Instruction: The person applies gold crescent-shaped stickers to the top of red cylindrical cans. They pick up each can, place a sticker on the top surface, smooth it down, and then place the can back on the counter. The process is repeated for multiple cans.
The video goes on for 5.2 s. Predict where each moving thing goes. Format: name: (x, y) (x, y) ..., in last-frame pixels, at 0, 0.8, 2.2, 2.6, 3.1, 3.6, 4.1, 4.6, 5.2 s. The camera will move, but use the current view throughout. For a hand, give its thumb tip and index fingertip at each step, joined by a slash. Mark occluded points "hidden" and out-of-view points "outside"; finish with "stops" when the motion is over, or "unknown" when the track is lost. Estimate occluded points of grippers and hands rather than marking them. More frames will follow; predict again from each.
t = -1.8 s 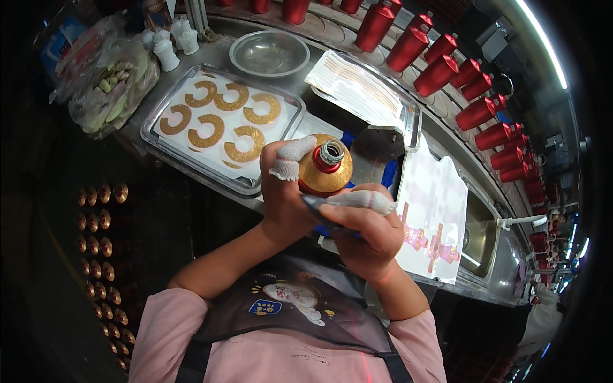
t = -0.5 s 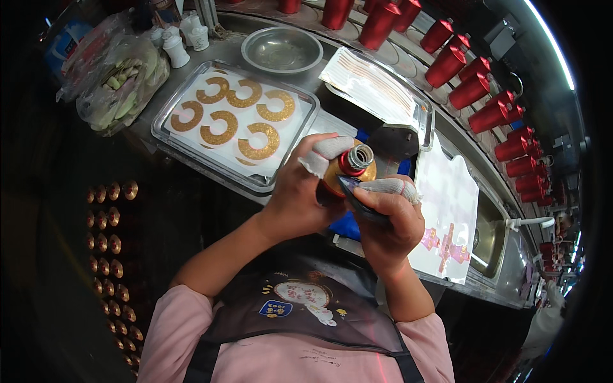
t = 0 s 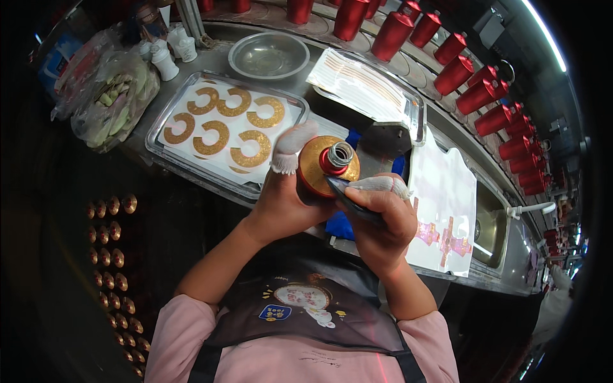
red metallic bottle with gold shoulder: (327, 170) (326, 169) (326, 166) (330, 171) (329, 166) (338, 167) (333, 167) (346, 147) (378, 195)
dark flat scraper: (351, 199) (356, 205) (365, 135) (335, 123) (372, 138) (333, 221) (311, 223) (397, 233) hidden
left hand: (346, 201)/(321, 140) (342, 200)/(320, 139) (327, 207)/(308, 129) (328, 207)/(313, 131) (330, 205)/(320, 139) (348, 193)/(316, 143) (348, 190)/(306, 134) (366, 172)/(330, 98) (405, 180)/(365, 157)
right hand: (348, 206)/(347, 190) (346, 206)/(354, 190) (355, 131)/(360, 122) (318, 119)/(319, 108) (365, 132)/(368, 126) (344, 223)/(341, 214) (333, 218)/(329, 209) (399, 218)/(401, 206) (362, 253)/(395, 206)

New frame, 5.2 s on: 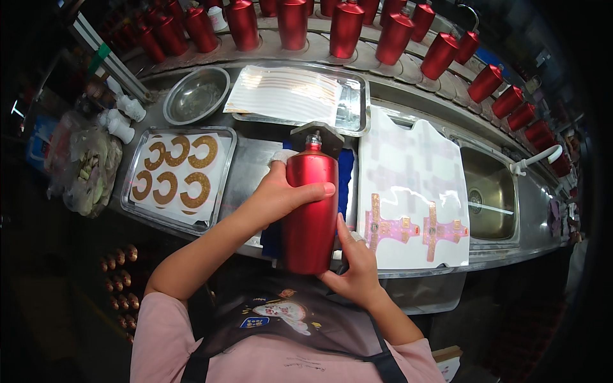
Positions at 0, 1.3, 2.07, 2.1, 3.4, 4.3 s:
dark flat scraper: hidden (366, 255) (409, 183) (415, 191) hidden hidden
thin gold sticker strip: hidden hidden (379, 130) (379, 130) (313, 254) (321, 255)
left hand: (333, 185)/(300, 168) (241, 88)/(231, 77) (370, 112)/(370, 79) (367, 115)/(370, 73) (293, 251)/(277, 210) (297, 251)/(281, 204)
right hand: (317, 268)/(340, 213) (353, 236)/(365, 197) (377, 137)/(373, 125) (382, 146)/(382, 143) (334, 257)/(339, 262) (344, 257)/(349, 263)

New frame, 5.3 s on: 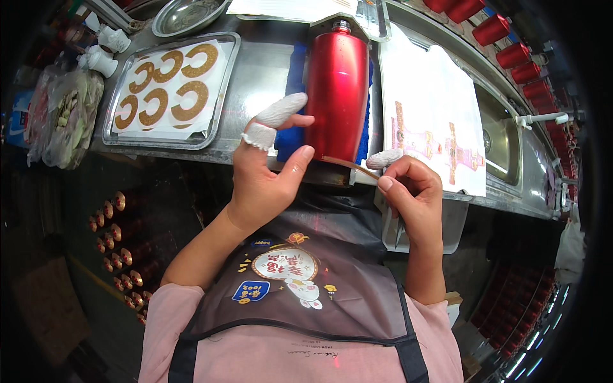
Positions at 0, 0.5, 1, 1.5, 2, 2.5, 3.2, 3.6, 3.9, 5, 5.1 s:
left hand: (306, 152)/(297, 103) (294, 139)/(284, 98) (310, 149)/(288, 103) (323, 155)/(299, 102) (311, 153)/(298, 107) (324, 155)/(301, 105) (298, 178)/(318, 155) (305, 178)/(333, 160) (327, 170)/(348, 156) (300, 175)/(322, 154) (304, 174)/(331, 155)
right hand: (380, 181)/(385, 184) (382, 173)/(387, 178) (379, 171)/(384, 176) (374, 166)/(379, 173) (374, 169)/(379, 174) (372, 163)/(378, 171) (366, 162)/(369, 168) stops

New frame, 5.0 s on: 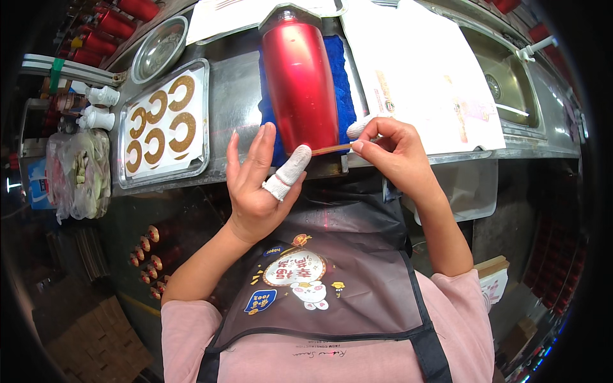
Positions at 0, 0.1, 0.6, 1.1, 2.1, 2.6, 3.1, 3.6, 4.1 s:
dark flat scraper: (391, 190) (390, 190) (382, 194) (397, 198) (394, 197) (395, 190) (384, 189) (401, 197) (392, 186)
thin gold sticker strip: (330, 149) (334, 148) (318, 151) (325, 152) (321, 152) (330, 149) (341, 147) (325, 152) (324, 150)
left hand: (293, 176)/(305, 151) (296, 174)/(313, 149) (311, 153)/(297, 109) (298, 179)/(291, 150) (300, 173)/(283, 136) (297, 175)/(302, 152) (318, 153)/(326, 120) (295, 179)/(290, 149) (314, 164)/(335, 144)
right hand: (353, 145)/(361, 150) (352, 144)/(360, 148) (346, 150)/(355, 151) (359, 152)/(369, 156) (354, 154)/(364, 156) (357, 146)/(367, 149) (350, 148)/(357, 149) (363, 152)/(372, 156) (354, 143)/(361, 146)

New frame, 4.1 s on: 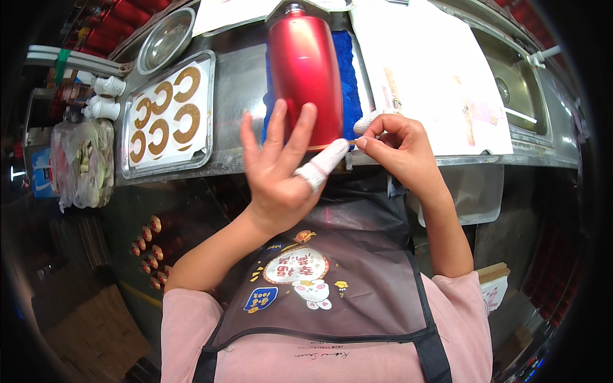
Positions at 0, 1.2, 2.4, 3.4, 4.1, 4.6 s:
dark flat scraper: (396, 187) (394, 187) (405, 201) (391, 198) (399, 196) (390, 193)
left hand: (317, 161)/(339, 142) (318, 157)/(341, 133) (295, 173)/(295, 148) (304, 155)/(291, 114) (300, 169)/(306, 147) (316, 149)/(313, 110)
right hand: (358, 141)/(366, 145) (356, 144)/(365, 148) (370, 151)/(379, 155) (354, 154)/(361, 155) (364, 148)/(372, 152) (354, 148)/(360, 149)

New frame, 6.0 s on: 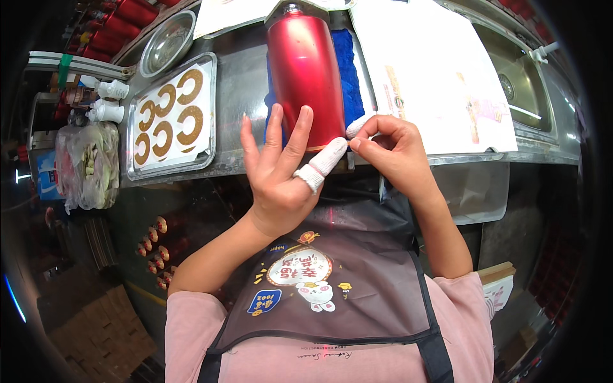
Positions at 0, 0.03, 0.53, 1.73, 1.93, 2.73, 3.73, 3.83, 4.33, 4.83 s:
dark flat scraper: (387, 191) (386, 190) (362, 203) (364, 197) (349, 204) (351, 201) (360, 190) (357, 195) (336, 200) (357, 202)
left hand: (312, 160)/(334, 139) (315, 158)/(337, 136) (292, 150)/(269, 107) (317, 154)/(278, 98) (295, 174)/(268, 133) (306, 147)/(279, 107) (333, 165)/(278, 112) (325, 177)/(276, 126) (316, 181)/(307, 145) (319, 150)/(305, 106)
right hand: (351, 143)/(356, 146) (350, 144)/(355, 146) (333, 149)/(349, 136) (339, 139)/(348, 120) (320, 152)/(347, 119) (323, 146)/(347, 98) (339, 138)/(349, 95) (331, 138)/(347, 98) (319, 144)/(345, 98) (346, 151)/(344, 103)

